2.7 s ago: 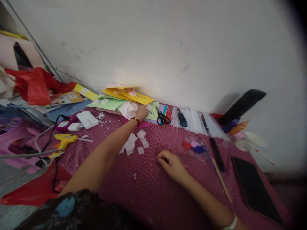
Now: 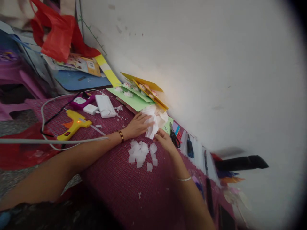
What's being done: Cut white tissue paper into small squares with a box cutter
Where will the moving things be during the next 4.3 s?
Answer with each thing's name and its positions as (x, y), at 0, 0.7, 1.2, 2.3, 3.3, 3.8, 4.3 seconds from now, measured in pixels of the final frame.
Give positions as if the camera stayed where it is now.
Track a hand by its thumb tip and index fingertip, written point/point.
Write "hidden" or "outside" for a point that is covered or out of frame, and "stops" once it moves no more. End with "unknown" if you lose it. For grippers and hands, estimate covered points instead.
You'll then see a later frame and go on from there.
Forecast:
white tissue sheet: (151, 123) (149, 118) (149, 121) (158, 127) (168, 126) (180, 126) (181, 113)
large off-white tissue paper: (162, 118) (159, 119) (161, 122) (149, 119) (149, 119) (155, 123) (159, 125)
left hand: (146, 128)/(152, 124) (147, 132)/(147, 132) (148, 132)/(148, 132) (144, 125)/(143, 122) (142, 123)/(140, 122) unknown
right hand: (154, 135)/(154, 136) (166, 114)/(164, 114) (167, 122)/(166, 117) unknown

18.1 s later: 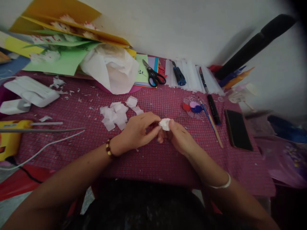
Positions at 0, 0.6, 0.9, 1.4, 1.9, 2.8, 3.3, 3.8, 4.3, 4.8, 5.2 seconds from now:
white tissue sheet: (165, 124) (161, 127) (163, 128) (161, 129) (158, 126) (153, 119) (168, 133) (163, 127) (163, 129) (171, 124) (154, 114)
left hand: (159, 126)/(160, 127) (156, 125)/(157, 128) (155, 128)/(158, 129) (163, 135)/(160, 129) (159, 122)/(152, 120) (150, 106)/(144, 115) (160, 133)/(159, 122) (147, 107)/(144, 112) (159, 120)/(152, 116) (164, 134)/(161, 127) (147, 105)/(140, 107)
right hand: (169, 120)/(159, 132) (156, 129)/(156, 131) (163, 132)/(162, 136) (162, 125)/(165, 132) (166, 123)/(167, 130) (163, 139)/(163, 111) (185, 112)/(181, 119) (187, 111)/(174, 122) (179, 114)/(174, 119) (193, 108)/(189, 111) (175, 125)/(170, 125)

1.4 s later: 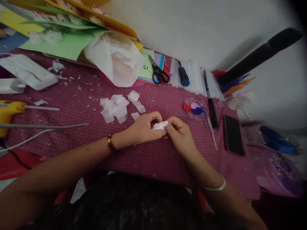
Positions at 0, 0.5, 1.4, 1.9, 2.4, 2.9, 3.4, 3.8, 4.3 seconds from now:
white tissue sheet: (161, 126) (159, 122) (154, 115) (168, 130) (163, 124) (163, 126) (172, 121) (156, 110) (167, 132)
left hand: (162, 131)/(160, 126) (161, 118)/(154, 116) (154, 101)/(146, 109) (160, 129)/(160, 118) (150, 102)/(146, 106) (161, 116)/(153, 112) (165, 130)/(162, 124) (151, 99)/(143, 101) (163, 143)/(160, 140)
right hand: (163, 122)/(165, 129) (167, 120)/(167, 127) (163, 135)/(166, 108) (187, 111)/(182, 118) (189, 111)/(174, 121) (180, 113)/(175, 117) (195, 108)/(190, 111) (176, 123)/(170, 123) (178, 120)/(177, 125)

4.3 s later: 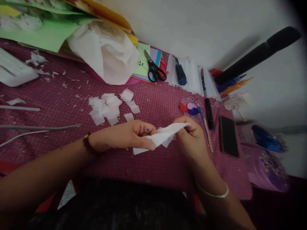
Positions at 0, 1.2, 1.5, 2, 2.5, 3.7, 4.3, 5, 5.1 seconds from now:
white tissue sheet: (162, 136) (151, 134) (164, 120) (153, 141) (159, 136) (149, 131) (142, 160) (158, 150) (162, 142)
left hand: (157, 149)/(154, 146) (148, 109)/(149, 114) (152, 111)/(148, 111) (156, 125)/(149, 119) (151, 114)/(141, 127) (138, 94)/(129, 107) (159, 136)/(156, 133) (157, 142)/(154, 142) (152, 136)/(148, 136)
right hand: (173, 123)/(173, 128) (170, 120)/(168, 128) (184, 113)/(181, 111) (170, 124)/(166, 126) (169, 121)/(173, 129) (160, 130)/(168, 136) (168, 134)/(160, 131) (167, 123)/(171, 127) (175, 118)/(178, 123)

